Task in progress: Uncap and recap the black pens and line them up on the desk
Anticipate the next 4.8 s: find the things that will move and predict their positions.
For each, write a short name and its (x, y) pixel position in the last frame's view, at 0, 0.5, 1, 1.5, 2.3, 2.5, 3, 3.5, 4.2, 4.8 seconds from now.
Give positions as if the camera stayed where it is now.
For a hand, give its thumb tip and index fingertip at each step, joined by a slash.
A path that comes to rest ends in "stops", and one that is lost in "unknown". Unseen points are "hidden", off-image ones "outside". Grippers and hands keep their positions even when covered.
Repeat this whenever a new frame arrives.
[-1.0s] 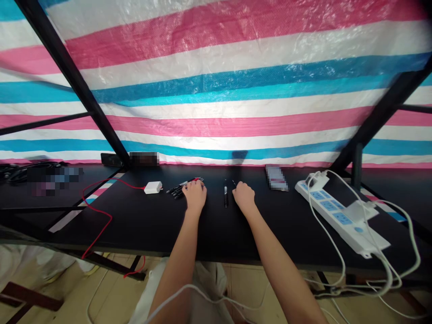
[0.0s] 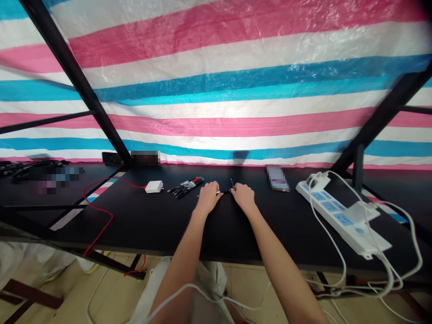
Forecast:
black pen: (219, 193) (219, 188) (219, 186) (218, 186) (217, 185) (210, 184) (193, 190) (190, 190) (187, 195) (201, 186)
left hand: (222, 194)/(219, 191) (221, 189)/(221, 187) (222, 189)/(221, 187) (222, 188)/(221, 187) (220, 186)/(220, 185) (213, 186)/(213, 184) (197, 188)/(198, 186) (202, 186)/(201, 186) (206, 190)/(206, 184) (203, 189)/(199, 187)
right hand: (233, 189)/(235, 191) (235, 177)/(231, 181) (235, 175)/(230, 178) (236, 175)/(231, 179) (222, 181)/(220, 183) (225, 179)/(221, 182) (224, 180)/(221, 184) (223, 183)/(220, 186) (223, 188)/(220, 191) (222, 188)/(219, 191)

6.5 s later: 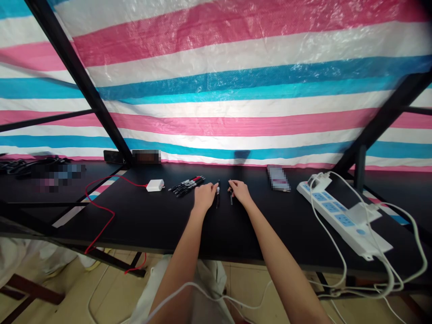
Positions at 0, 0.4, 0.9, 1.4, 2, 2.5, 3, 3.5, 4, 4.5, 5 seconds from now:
black pen: hidden (178, 189) (202, 183) (217, 184) (218, 185) (212, 186) (215, 195) stops
black pen: hidden hidden hidden hidden hidden (183, 189) (183, 189) (183, 189) (183, 189) (199, 182) (214, 184)
thin pen refill: (231, 193) (222, 194) (225, 193) (221, 195) (221, 195) (221, 195) (221, 195) (221, 195) (221, 195) (221, 195) hidden
thin pen refill: hidden hidden hidden hidden (234, 179) (237, 191) (223, 195) stops
left hand: (218, 185)/(214, 192) (201, 186)/(199, 183) (203, 187)/(201, 184) (220, 187)/(218, 187) (222, 188)/(220, 187) (212, 185)/(208, 191) (216, 189)/(212, 193) (216, 188)/(213, 192) (201, 187)/(198, 182) (200, 185)/(199, 184) (215, 185)/(216, 183)
right hand: (229, 181)/(226, 185) (228, 186)/(225, 185) (227, 187)/(224, 186) (228, 178)/(224, 182) (239, 174)/(235, 174) (240, 175)/(237, 178) (226, 190)/(225, 183) (225, 191)/(224, 185) (225, 189)/(224, 185) (227, 188)/(224, 186) (229, 176)/(223, 181)

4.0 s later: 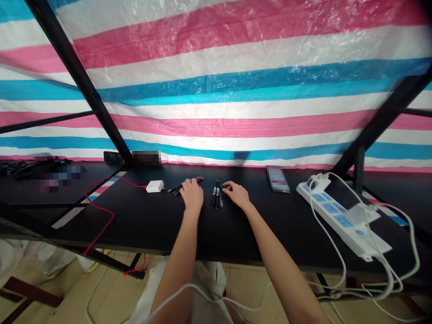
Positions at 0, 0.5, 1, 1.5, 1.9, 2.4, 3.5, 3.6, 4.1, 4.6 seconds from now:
black pen: (180, 192) (199, 182) (213, 184) (215, 184) (210, 180) (207, 191) (211, 195) stops
pen with red grip: (194, 181) (194, 181) (194, 181) (194, 181) (194, 181) (194, 181) (200, 181) (208, 182) (218, 184) (213, 185)
thin pen refill: hidden hidden hidden (229, 180) (240, 183) (231, 194) (224, 195) (226, 196) (226, 196) hidden
left hand: (200, 188)/(198, 183) (200, 186)/(198, 184) (215, 186)/(215, 184) (216, 186)/(217, 184) (209, 183)/(208, 183) (207, 185)/(204, 190) (200, 186)/(198, 179) (207, 187)/(208, 182) (219, 189)/(218, 187) (212, 186)/(211, 186)
right hand: (225, 189)/(224, 186) (226, 189)/(224, 187) (228, 177)/(223, 182) (231, 176)/(226, 176) (249, 173)/(246, 177) (230, 182)/(228, 183) (227, 185)/(224, 181) (226, 182)/(223, 180) (232, 174)/(226, 179) (246, 173)/(239, 177)

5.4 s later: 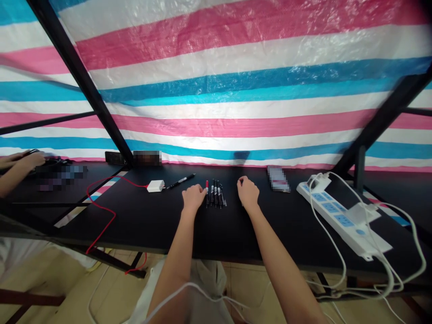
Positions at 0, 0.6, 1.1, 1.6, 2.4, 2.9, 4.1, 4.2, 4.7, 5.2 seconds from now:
black pen: (181, 181) (181, 181) (189, 182) (197, 182) (215, 184) (204, 186) (205, 193) stops
thin pen refill: (242, 182) (224, 194) hidden hidden hidden hidden hidden hidden hidden hidden
thin pen refill: hidden hidden hidden hidden (231, 179) (245, 189) (226, 193) stops
left hand: (206, 189)/(202, 194) (197, 186)/(196, 184) (189, 185)/(183, 179) (197, 183)/(197, 183) (218, 185)/(218, 185) (204, 185)/(201, 187) stops
right hand: (239, 181)/(239, 181) (225, 186)/(222, 184) (226, 185)/(223, 183) (228, 184)/(224, 182) (236, 173)/(230, 175) (252, 173)/(244, 179) (228, 188)/(224, 183) (229, 187)/(225, 181) (234, 185)/(232, 187) (232, 186)/(231, 188)

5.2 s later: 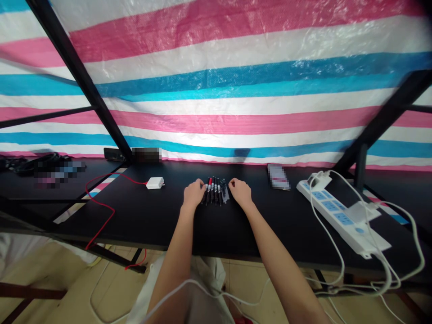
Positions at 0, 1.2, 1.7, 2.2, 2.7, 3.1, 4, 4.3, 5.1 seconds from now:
black pen: (205, 190) (201, 188) (202, 180) (214, 182) (216, 183) stops
thin pen refill: (227, 190) (231, 185) (234, 179) (238, 178) (242, 175) (241, 175) (241, 175) (241, 174) (238, 171)
left hand: (206, 185)/(203, 186) (203, 188)/(199, 189) (203, 180)/(201, 183) (214, 183)/(213, 183) (215, 185)/(215, 185) stops
right hand: (232, 184)/(231, 186) (235, 187)/(236, 185) (233, 180)/(231, 188) (231, 174)/(228, 174) (237, 172)/(233, 173) (236, 172)/(232, 174) (237, 172)/(234, 176) (237, 171)/(234, 176) (233, 171)/(228, 177)

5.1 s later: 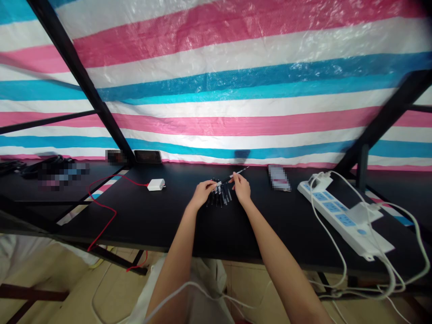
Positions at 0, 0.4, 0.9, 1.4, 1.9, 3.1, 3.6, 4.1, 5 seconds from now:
pen with red grip: (209, 199) (209, 199) (209, 199) (209, 199) (209, 199) (214, 174) (225, 174) stops
black pen: (218, 184) (206, 175) (190, 176) (188, 186) (181, 185) stops
thin pen refill: hidden hidden hidden hidden (229, 183) (238, 176) (239, 172) (242, 172) (238, 171)
thin pen refill: (238, 173) (213, 153) hidden hidden hidden hidden hidden hidden hidden
left hand: (216, 184)/(217, 186) (205, 176)/(206, 179) (189, 177)/(192, 177) (187, 186)/(184, 186) (206, 188)/(204, 188) (208, 177)/(207, 173) (216, 180)/(218, 178) stops
right hand: (233, 173)/(228, 179) (227, 181)/(226, 182) (229, 187)/(229, 186) (235, 188)/(236, 186) (230, 185)/(232, 190) (234, 173)/(228, 175) (238, 167)/(228, 170) (242, 168)/(233, 172) (235, 168)/(229, 173)

